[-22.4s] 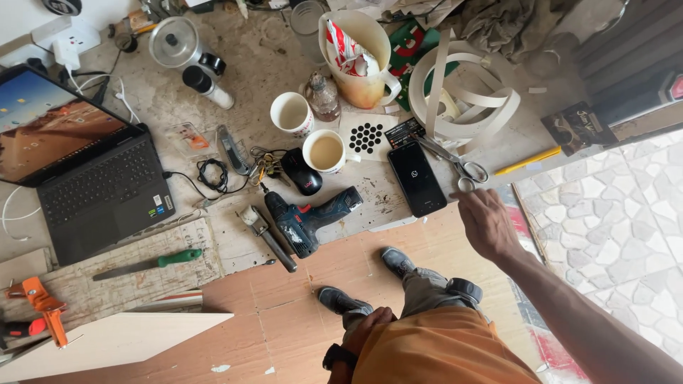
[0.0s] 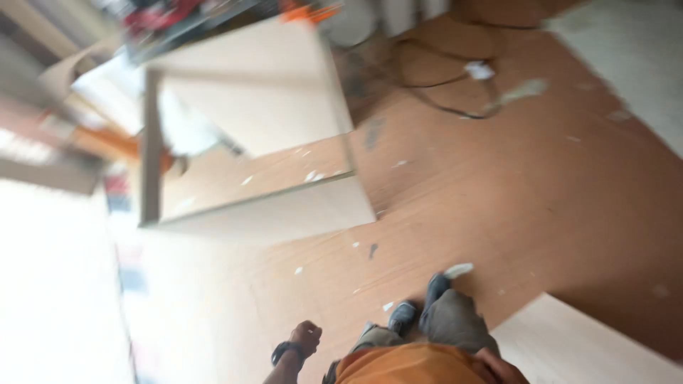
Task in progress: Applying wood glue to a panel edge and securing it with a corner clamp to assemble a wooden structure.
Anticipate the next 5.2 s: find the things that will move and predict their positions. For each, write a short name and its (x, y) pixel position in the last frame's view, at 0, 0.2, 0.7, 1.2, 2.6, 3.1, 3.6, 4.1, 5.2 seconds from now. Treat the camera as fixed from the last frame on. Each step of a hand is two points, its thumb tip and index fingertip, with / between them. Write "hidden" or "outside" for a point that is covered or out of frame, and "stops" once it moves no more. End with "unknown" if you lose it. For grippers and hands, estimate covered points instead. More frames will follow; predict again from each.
left hand: (319, 333)/(319, 337) (333, 348)/(334, 352) (387, 240)/(387, 245) (397, 179)/(396, 182) (309, 16)/(303, 24) (310, 14)/(303, 21) outside/(300, 1) (422, 17)/(419, 17) unknown
right hand: (475, 361)/(469, 370) (470, 284)/(469, 296) (474, 150)/(486, 155) (461, 44)/(467, 53) outside outside outside outside (412, 13)/(414, 20)

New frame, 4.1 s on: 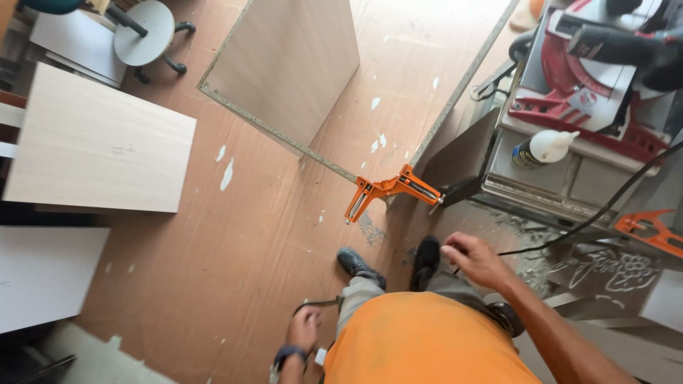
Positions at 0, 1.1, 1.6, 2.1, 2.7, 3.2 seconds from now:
right hand: (444, 249)/(443, 253) (202, 225)/(208, 228) (113, 116)/(119, 118) (137, 52)/(147, 59) outside outside

